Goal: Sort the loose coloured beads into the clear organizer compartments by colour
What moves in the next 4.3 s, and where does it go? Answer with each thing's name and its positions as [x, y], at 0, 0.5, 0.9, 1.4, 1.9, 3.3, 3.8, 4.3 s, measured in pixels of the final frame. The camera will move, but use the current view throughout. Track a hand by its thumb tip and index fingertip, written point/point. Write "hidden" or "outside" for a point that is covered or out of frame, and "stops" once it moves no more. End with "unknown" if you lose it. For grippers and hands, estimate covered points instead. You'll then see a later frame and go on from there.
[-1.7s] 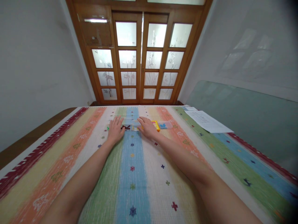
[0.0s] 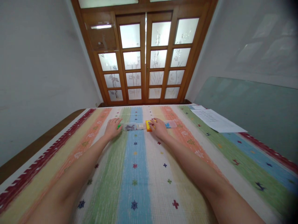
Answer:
yellow plastic box with picture lid: [151, 125] [151, 125] [151, 125] [160, 124] [176, 121] [182, 120] stops
clear box of green beads: [119, 126] [117, 130] [119, 130] [127, 127] [144, 122] [148, 122] stops
clear box for dark brown beads: [130, 127] [130, 127] [130, 127] [136, 126] [154, 122] [159, 121] stops
small clear box for yellow beads: [140, 126] [140, 126] [140, 126] [146, 125] [163, 121] [168, 120] stops
clear box for blue beads: [170, 124] [169, 126] [170, 125] [175, 124] hidden hidden [195, 122] [195, 122]
left hand: [122, 126]/[123, 120] [120, 134]/[121, 128] [123, 134]/[123, 128] [132, 136]/[132, 126] [150, 132]/[149, 123] [135, 136]/[136, 131] [135, 141]/[135, 133] [138, 147]/[138, 135]
right hand: [150, 125]/[150, 122] [162, 131]/[162, 126] [160, 131]/[161, 124] [163, 129]/[163, 124] [181, 125]/[180, 121] [183, 121]/[182, 119] [164, 128]/[163, 122] [142, 146]/[143, 134]

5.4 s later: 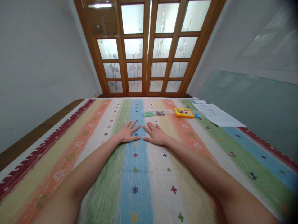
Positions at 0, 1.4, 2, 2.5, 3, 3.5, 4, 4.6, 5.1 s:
yellow plastic box with picture lid: [184, 113] [184, 113] [164, 113] [153, 115] [150, 115] [145, 116] stops
clear box of green beads: [149, 114] [149, 114] [132, 113] [117, 113] [113, 116] [109, 117] stops
clear box for dark brown beads: [160, 113] [160, 113] [143, 113] [129, 113] [126, 115] [121, 117] stops
small clear box for yellow beads: [170, 112] [170, 112] [152, 113] [140, 113] [137, 115] [131, 117] stops
clear box for blue beads: [197, 115] hidden [177, 113] [168, 115] [163, 115] [158, 119] [160, 116] [135, 124] [137, 126]

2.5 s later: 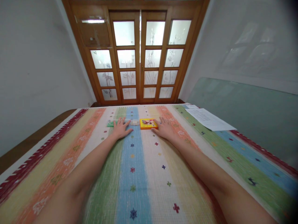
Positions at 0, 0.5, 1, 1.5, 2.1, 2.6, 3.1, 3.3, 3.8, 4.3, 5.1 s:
yellow plastic box with picture lid: [149, 124] [145, 124] [140, 126] stops
clear box of green beads: [111, 124] [107, 127] [102, 129] stops
clear box for dark brown beads: [124, 123] [121, 124] [115, 128] stops
small clear box for yellow beads: [135, 123] [132, 124] [126, 127] stops
clear box for blue beads: [163, 123] [158, 123] [153, 127] [155, 124] [130, 135] [132, 137] [133, 137] [130, 137] [129, 138] [130, 138] [135, 130]
left hand: [132, 130]/[130, 121] [130, 132]/[127, 123] [121, 133]/[121, 125] [131, 139]/[135, 135] [133, 139]/[130, 126] unknown
right hand: [152, 129]/[155, 120] [149, 127]/[151, 121] [154, 131]/[154, 121] [159, 127]/[160, 122] [135, 139]/[134, 133] [137, 135]/[135, 133] [138, 134]/[136, 131] [136, 136]/[134, 132] [138, 144]/[135, 140] [135, 145]/[134, 136] [140, 135]/[136, 128]

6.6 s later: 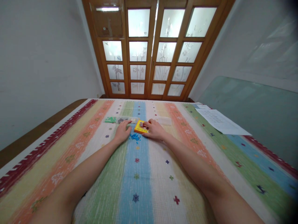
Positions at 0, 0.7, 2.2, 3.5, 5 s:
yellow plastic box with picture lid: [142, 128] [137, 123] [143, 121] [144, 117] [148, 118]
left hand: [131, 126]/[133, 122] [131, 123]/[131, 115] [129, 127]/[134, 120] [125, 123]/[128, 123] [132, 130]/[134, 117]
right hand: [143, 134]/[143, 124] [143, 125]/[142, 116] [149, 137]/[149, 121] [143, 119]/[143, 117] [143, 126]/[140, 122]

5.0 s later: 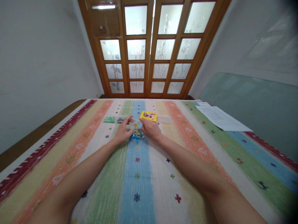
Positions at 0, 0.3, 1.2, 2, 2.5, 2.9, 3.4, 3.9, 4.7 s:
clear box for dark brown beads: [121, 119] [121, 119] [121, 119] [123, 121] [122, 122] [133, 124] [134, 123] [135, 125] [137, 126]
left hand: [132, 130]/[133, 116] [130, 132]/[138, 121] [135, 126]/[132, 121] [120, 123]/[122, 121] [120, 119]/[118, 112] [135, 128]/[131, 115] [137, 129]/[132, 117] [137, 130]/[135, 118] [129, 132]/[136, 119]
right hand: [143, 125]/[140, 121] [145, 128]/[141, 123] [137, 128]/[135, 123] [127, 123]/[127, 117] [124, 126]/[124, 118] [137, 130]/[136, 123] [140, 129]/[138, 127] [142, 128]/[141, 126] [146, 130]/[144, 127]

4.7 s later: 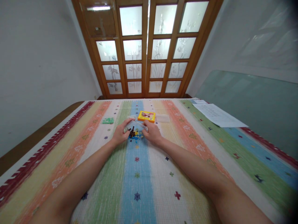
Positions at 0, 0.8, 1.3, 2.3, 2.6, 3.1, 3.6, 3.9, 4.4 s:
clear box for dark brown beads: [135, 126] [132, 125] [132, 122] [119, 120] stops
left hand: [128, 132]/[134, 120] [128, 123]/[130, 117] [126, 118]/[127, 116] [118, 121]/[113, 117] [118, 120]/[114, 118] [123, 125]/[124, 123] [125, 127]/[125, 121] [113, 121]/[114, 116] [105, 124]/[103, 119]
right hand: [145, 129]/[142, 127] [137, 132]/[135, 124] [138, 132]/[133, 122] [147, 123]/[145, 118] [147, 126]/[145, 120] [146, 126]/[146, 121] [147, 125]/[143, 121] [152, 120]/[150, 117] [156, 121]/[154, 115]

